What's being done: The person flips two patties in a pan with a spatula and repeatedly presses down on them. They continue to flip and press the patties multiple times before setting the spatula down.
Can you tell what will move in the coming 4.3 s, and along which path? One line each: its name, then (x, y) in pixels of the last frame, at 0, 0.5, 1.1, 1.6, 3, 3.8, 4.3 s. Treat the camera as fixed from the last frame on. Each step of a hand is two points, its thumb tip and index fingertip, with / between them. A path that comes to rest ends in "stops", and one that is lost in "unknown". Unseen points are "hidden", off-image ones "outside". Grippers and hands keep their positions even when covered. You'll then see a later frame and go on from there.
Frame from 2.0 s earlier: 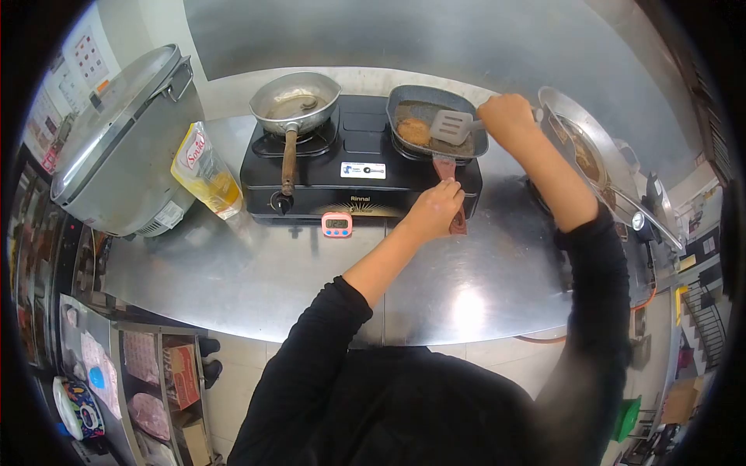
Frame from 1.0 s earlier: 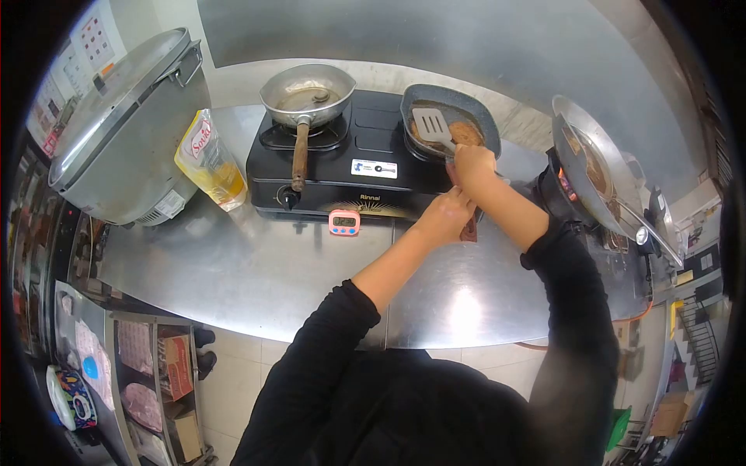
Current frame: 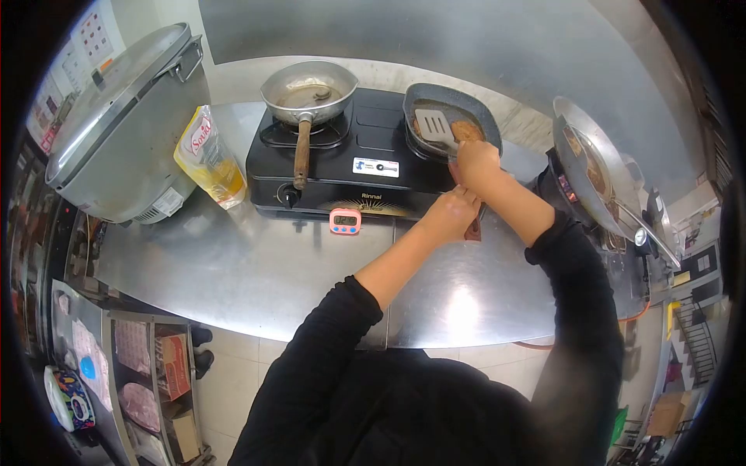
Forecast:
slotted metal spatula: (442, 134) (435, 128) (434, 116) (435, 112) (435, 117) (438, 126) (437, 130)
left hand: (467, 223)/(473, 202) (469, 223)/(473, 204) (469, 216)/(475, 200) (468, 217)/(474, 197) (471, 218)/(474, 200) (478, 234)/(474, 207) (477, 233)/(474, 210)
right hand: (465, 164)/(469, 160) (460, 155)/(462, 152) (461, 137)/(461, 136) (458, 132)/(460, 131) (464, 138)/(466, 136) (470, 147)/(473, 146) (472, 153)/(474, 148)

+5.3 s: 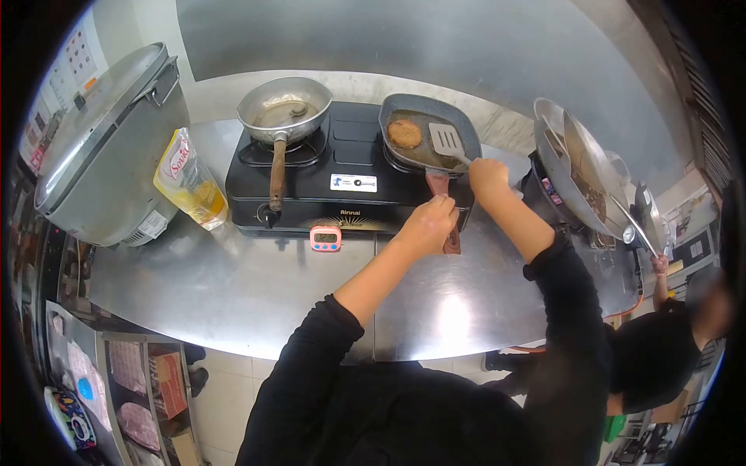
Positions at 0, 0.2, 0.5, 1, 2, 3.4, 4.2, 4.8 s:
slotted metal spatula: (452, 147) (453, 146) (457, 150) (457, 153) (450, 142) (447, 136) (445, 131) (444, 129)
right hand: (477, 173)/(481, 173) (479, 170)/(482, 171) (478, 178)/(481, 177) (478, 185)/(481, 181) (471, 168)/(473, 168) (469, 168)/(470, 160) (468, 154)/(469, 153) (472, 154)/(472, 151)

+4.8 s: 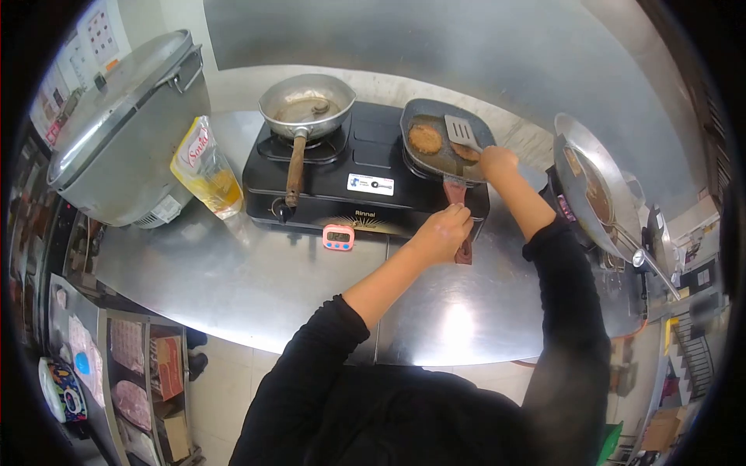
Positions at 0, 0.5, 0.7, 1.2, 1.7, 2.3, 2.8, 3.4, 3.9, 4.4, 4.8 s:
slotted metal spatula: (465, 137) (483, 139) (488, 153) (485, 137) (478, 157) (482, 153) (467, 151) (472, 131) (480, 149) (468, 127) (469, 115)
golden-brown patty: (425, 139) (425, 139) (425, 139) (425, 139) (425, 139) (425, 139) (426, 130) (425, 127) (433, 135) (430, 123) (421, 118)
left hand: (462, 239)/(466, 226) (424, 287)/(441, 244) (322, 322)/(307, 288) (284, 330)/(263, 310) stops
right hand: (491, 165)/(491, 162) (529, 153)/(529, 153) (530, 163)/(531, 164) (533, 183)/(531, 173) (516, 160)/(517, 157) (521, 155)/(522, 150) (508, 163)/(507, 163) (514, 141)/(506, 132) (520, 148)/(514, 147) (503, 127)/(497, 117) (496, 117)/(493, 113)

